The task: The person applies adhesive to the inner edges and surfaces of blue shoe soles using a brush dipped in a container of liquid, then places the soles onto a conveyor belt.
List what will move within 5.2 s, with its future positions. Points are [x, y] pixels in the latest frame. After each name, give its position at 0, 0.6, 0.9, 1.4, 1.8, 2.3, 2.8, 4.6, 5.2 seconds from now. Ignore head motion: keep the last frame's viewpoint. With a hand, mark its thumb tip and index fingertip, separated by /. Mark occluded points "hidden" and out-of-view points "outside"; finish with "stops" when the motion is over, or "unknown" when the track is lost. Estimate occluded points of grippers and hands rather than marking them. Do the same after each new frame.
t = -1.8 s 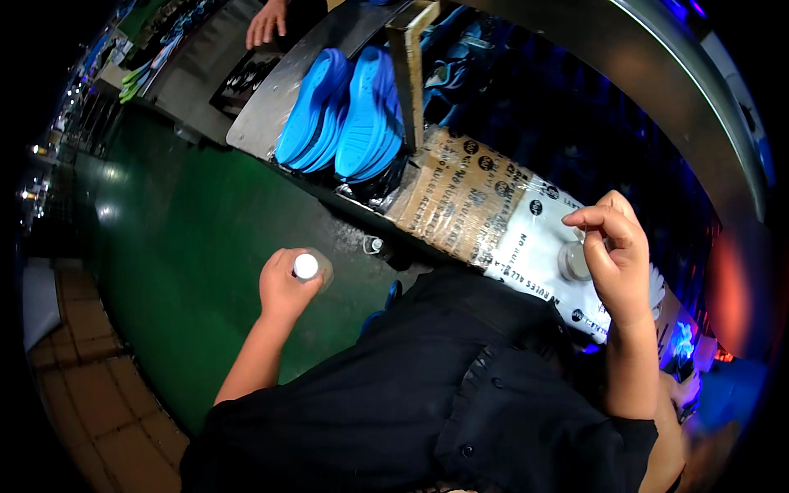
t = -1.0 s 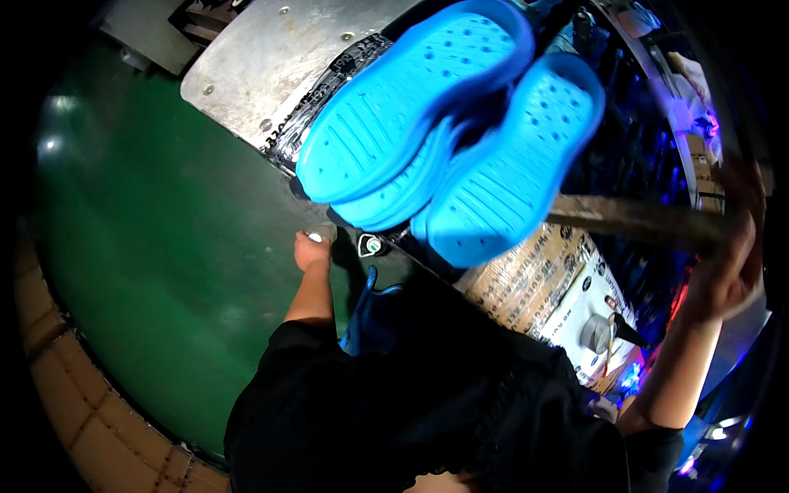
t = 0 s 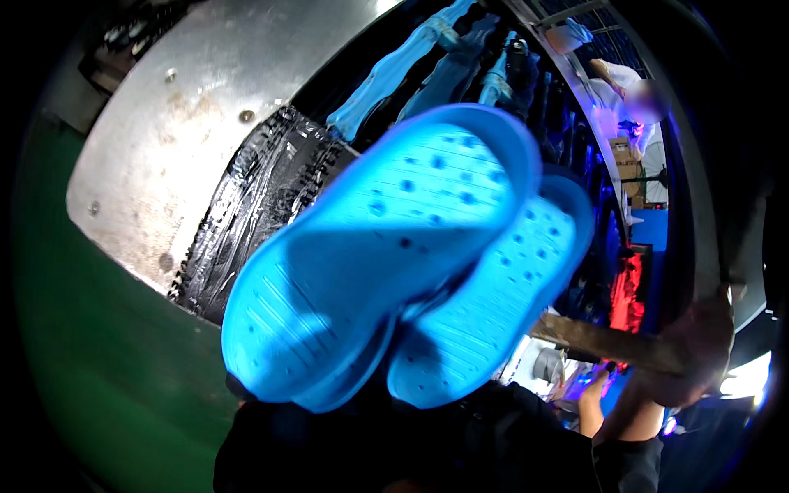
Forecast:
stack of blue soles: [370, 253] [322, 221] [332, 323] [436, 413] [511, 304] [581, 382] [513, 335] [617, 423] [617, 423]
stack of blue soles: [491, 296] [454, 275] [462, 325] [498, 386] [547, 354] stops
wooden-handled brush: [563, 367] [563, 367] [563, 367] [563, 367] [563, 367] [563, 367] [558, 361] [579, 392] [585, 401]
left hand: [225, 298]/[224, 299] [320, 257]/[301, 185] [342, 370]/[308, 300] [436, 427]/[413, 392] [458, 314]/[444, 268] [519, 362]/[532, 342] [381, 357]/[403, 319] [488, 410]/[486, 399] [479, 413]/[473, 409]
right hand: [699, 350]/[701, 325] [463, 361]/[440, 306] [459, 398]/[437, 318] [491, 422]/[479, 367] [516, 401]/[497, 366] [541, 371]/[531, 361] [549, 363]/[542, 348] [572, 383]/[566, 379] [574, 387]/[568, 384]

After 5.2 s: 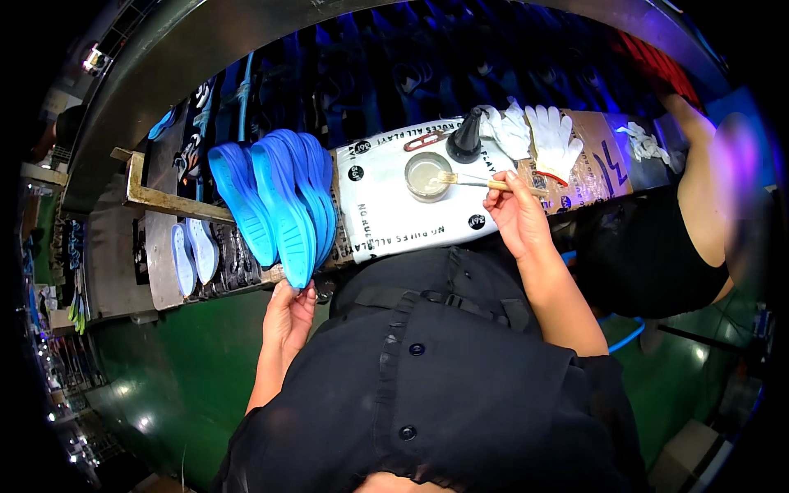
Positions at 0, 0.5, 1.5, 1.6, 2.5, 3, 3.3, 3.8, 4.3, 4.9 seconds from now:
wooden-handled brush: [483, 182] [469, 167] [452, 171] [459, 170] [462, 180] [444, 192] [394, 217] [400, 216] [385, 227] [393, 224]
nested pair of blue soles: [285, 210] [286, 219] [260, 188] [257, 189] [277, 157] [287, 144] [278, 145] [276, 146] stops
left hand: [293, 279]/[294, 278] [312, 283]/[316, 263] [311, 245]/[294, 223] [309, 244]/[292, 222] [332, 213]/[308, 190] [343, 210]/[319, 187] stops
right hand: [512, 174]/[495, 178] [470, 155]/[464, 166] [456, 169]/[457, 171] [461, 166]/[458, 170] [466, 172]/[461, 176] [488, 175]/[466, 187] [435, 208]/[427, 213] [438, 207]/[431, 216] [418, 226]/[418, 230] [429, 228]/[424, 221]

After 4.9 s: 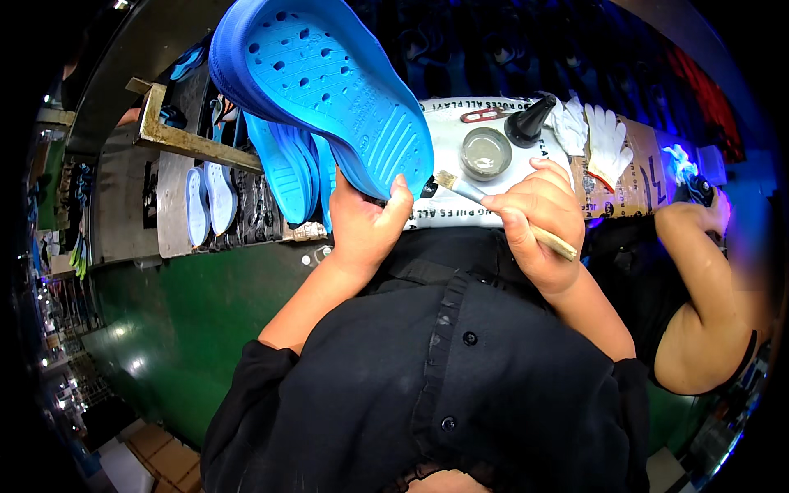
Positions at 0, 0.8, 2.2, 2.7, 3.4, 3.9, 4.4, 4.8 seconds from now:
wooden-handled brush: [504, 213] [506, 211] [556, 223] [566, 230] [614, 236] [603, 230] [587, 212] [634, 237]
nested pair of blue soles: [329, 95] [295, 116] [301, 144] [298, 129] [635, 67] hidden hidden hidden
left hand: [403, 180]/[372, 145] [404, 179]/[379, 156] [436, 179]/[413, 141] [437, 178]/[405, 136] [751, 164]/[726, 122] [589, 85]/[580, 64] [297, 153]/[298, 149] [385, 158]/[389, 127]
right hand: [503, 215]/[497, 205] [510, 202]/[500, 204] [567, 211]/[551, 221] [574, 212]/[562, 225] [627, 223]/[608, 227] [616, 219]/[597, 222] [602, 196]/[580, 199] [649, 242]/[628, 218]

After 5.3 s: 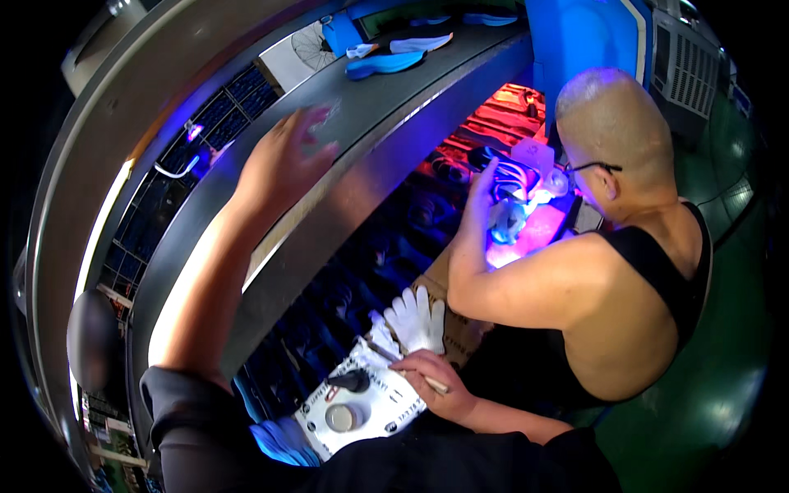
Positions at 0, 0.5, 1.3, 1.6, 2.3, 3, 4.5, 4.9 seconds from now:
wooden-handled brush: [407, 369] [451, 347] [439, 335] [435, 344] [436, 368] [376, 407] [319, 476] [320, 476]
nested pair of blue soles: [383, 64] [398, 60] [350, 77] [338, 69] [321, 76] stops
nested pair of blue soles: hidden hidden hidden hidden hidden [296, 436] [261, 435] [264, 434]
left hand: [329, 149]/[324, 107] [409, 71]/[391, 45] [338, 85]/[330, 72] [360, 77]/[359, 70] [197, 378]/[212, 330] [277, 474]/[273, 470] [293, 475]/[276, 461] [298, 475]/[279, 463]
right hand: [406, 376]/[397, 369] [444, 348]/[437, 343] [438, 335]/[430, 335] [435, 344]/[426, 344] [446, 358]/[425, 363] [387, 395]/[378, 403] [314, 476]/[316, 474] [314, 475]/[315, 474]

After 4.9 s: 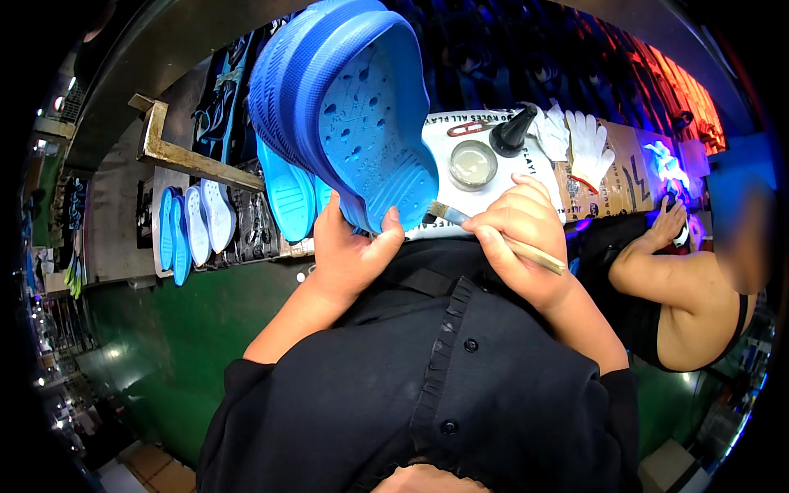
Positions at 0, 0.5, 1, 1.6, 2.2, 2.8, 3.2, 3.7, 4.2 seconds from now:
wooden-handled brush: [496, 238] [496, 236] [495, 231] [505, 231] [503, 223] [551, 226] [563, 233] [613, 263] [600, 248]
nested pair of blue soles: [353, 120] [344, 128] [333, 136] [335, 127] [360, 121] [343, 169] [364, 126] [718, 158] hidden
left hand: [393, 216]/[374, 178] [392, 214]/[372, 183] [399, 212]/[384, 186] [398, 205]/[378, 174] [400, 202]/[377, 170] [411, 204]/[395, 167] [414, 190]/[401, 150] [667, 180]/[649, 140] [675, 121]/[666, 107]
right hand: [483, 231]/[481, 229] [486, 233]/[485, 231] [485, 226]/[483, 224] [499, 217]/[491, 226] [500, 206]/[496, 215] [551, 211]/[538, 219] [558, 214]/[546, 222] [615, 234]/[592, 239] [610, 233]/[590, 238]

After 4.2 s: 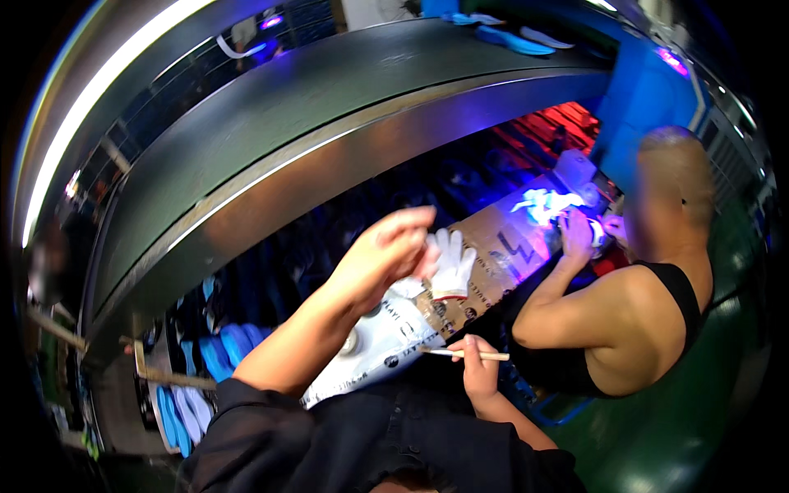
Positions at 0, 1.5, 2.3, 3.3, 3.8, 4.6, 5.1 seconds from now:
wooden-handled brush: [465, 354] [367, 328] [351, 354] [329, 382] [327, 389] [348, 395] [415, 356]
nested pair of blue soles: hidden [247, 371] [235, 336] [236, 338] [234, 350] [279, 382] [300, 330]
left hand: [420, 237]/[429, 217] [244, 389]/[252, 378] [278, 377]/[251, 354] [286, 382]/[254, 363] [287, 382]/[273, 373] [289, 385]/[272, 370] [282, 385]/[297, 327]
right hand: [468, 337]/[453, 350] [352, 327]/[356, 329] [350, 339]/[344, 348] [318, 378]/[322, 380] [314, 389]/[320, 388] [320, 383]/[329, 387] [401, 341]/[397, 353]

